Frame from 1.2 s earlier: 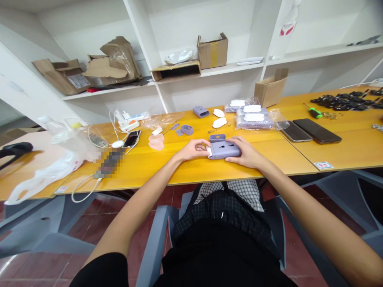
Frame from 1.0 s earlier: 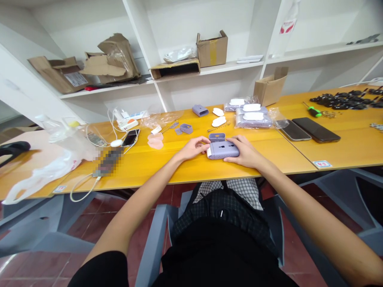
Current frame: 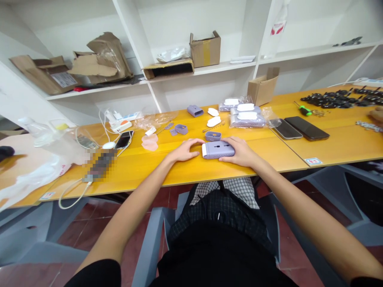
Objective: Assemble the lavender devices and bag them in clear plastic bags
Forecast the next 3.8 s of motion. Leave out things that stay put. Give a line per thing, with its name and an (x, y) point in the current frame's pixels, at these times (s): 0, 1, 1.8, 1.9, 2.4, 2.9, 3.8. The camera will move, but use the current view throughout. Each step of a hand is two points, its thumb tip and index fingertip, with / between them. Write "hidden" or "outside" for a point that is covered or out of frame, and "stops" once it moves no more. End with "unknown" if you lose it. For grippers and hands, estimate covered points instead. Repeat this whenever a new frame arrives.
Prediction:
left hand: (199, 155)/(206, 145) (205, 147)/(206, 144) (206, 149)/(206, 144) (205, 150)/(206, 143) (204, 157)/(208, 144) (202, 154)/(205, 141) (197, 152)/(203, 141)

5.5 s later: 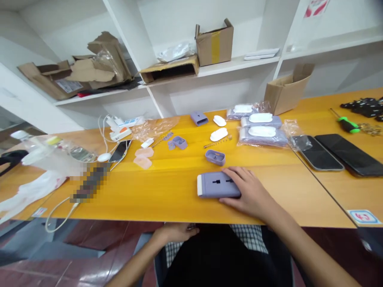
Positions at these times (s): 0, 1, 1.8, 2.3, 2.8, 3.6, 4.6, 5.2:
lavender device body: (218, 185) (218, 185) (218, 185) (218, 185) (216, 182) (240, 190) (226, 187) (224, 188)
translucent pink cap: (142, 163) (142, 163) (142, 163) (144, 166) (146, 169) (195, 186) (197, 181) (199, 181)
right hand: (222, 198)/(218, 170) (217, 192)/(218, 167) (217, 191)/(217, 167) (216, 188)/(219, 165) (217, 188)/(220, 165) (239, 196)/(239, 165) (229, 195)/(234, 164) (225, 195)/(230, 166)

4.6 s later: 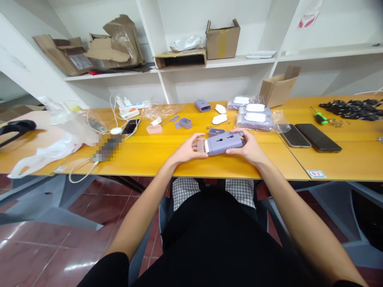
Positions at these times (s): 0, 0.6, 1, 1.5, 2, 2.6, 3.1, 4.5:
lavender device body: (224, 143) (222, 144) (222, 144) (220, 147) (217, 147) stops
right hand: (225, 153)/(231, 134) (222, 154)/(227, 135) (222, 154)/(228, 135) (220, 157)/(225, 142) (218, 157)/(218, 139) stops

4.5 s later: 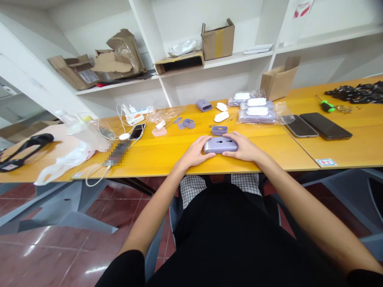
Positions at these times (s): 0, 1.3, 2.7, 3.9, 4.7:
translucent pink cap: (159, 132) (159, 132) (159, 132) (159, 132) (167, 132)
left hand: (216, 154)/(214, 137) (198, 146)/(198, 139) (199, 147)/(198, 139) (195, 146)/(193, 140) (161, 125)/(164, 126)
right hand: (223, 153)/(221, 136) (236, 147)/(233, 138) (234, 144)/(232, 135) stops

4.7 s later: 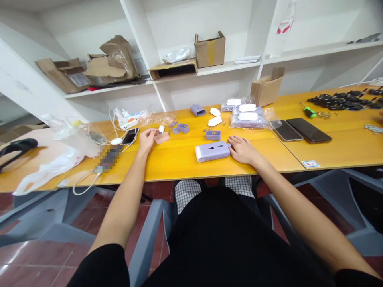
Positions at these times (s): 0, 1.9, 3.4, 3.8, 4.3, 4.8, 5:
translucent pink cap: (162, 138) (178, 145) stops
white oval cover: (215, 121) (221, 118) (213, 146) (216, 142) stops
small white block: (162, 128) (175, 132) (176, 128) stops
left hand: (155, 131)/(158, 131) (174, 131)/(176, 132) (215, 155)/(212, 137) (214, 152)/(211, 138) (217, 164)/(212, 135) (216, 160)/(209, 135) (216, 159)/(209, 137)
right hand: (228, 147)/(227, 141) (218, 123)/(218, 116) (216, 150)/(210, 142) (221, 143)/(215, 139) (221, 138)/(215, 140) stops

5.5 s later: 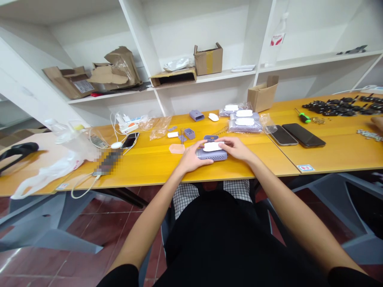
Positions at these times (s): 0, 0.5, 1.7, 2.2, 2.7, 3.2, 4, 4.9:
left hand: (214, 163)/(208, 142) (213, 164)/(211, 143) (209, 153)/(206, 149) (208, 163)/(206, 150) (208, 164)/(206, 148) (208, 163)/(206, 149) (210, 164)/(207, 149) (211, 165)/(209, 148)
right hand: (219, 146)/(214, 144) (219, 148)/(214, 144) (223, 154)/(216, 144) (223, 153)/(219, 141) (224, 152)/(219, 144) (223, 155)/(219, 148) (216, 154)/(213, 149) (216, 154)/(213, 150)

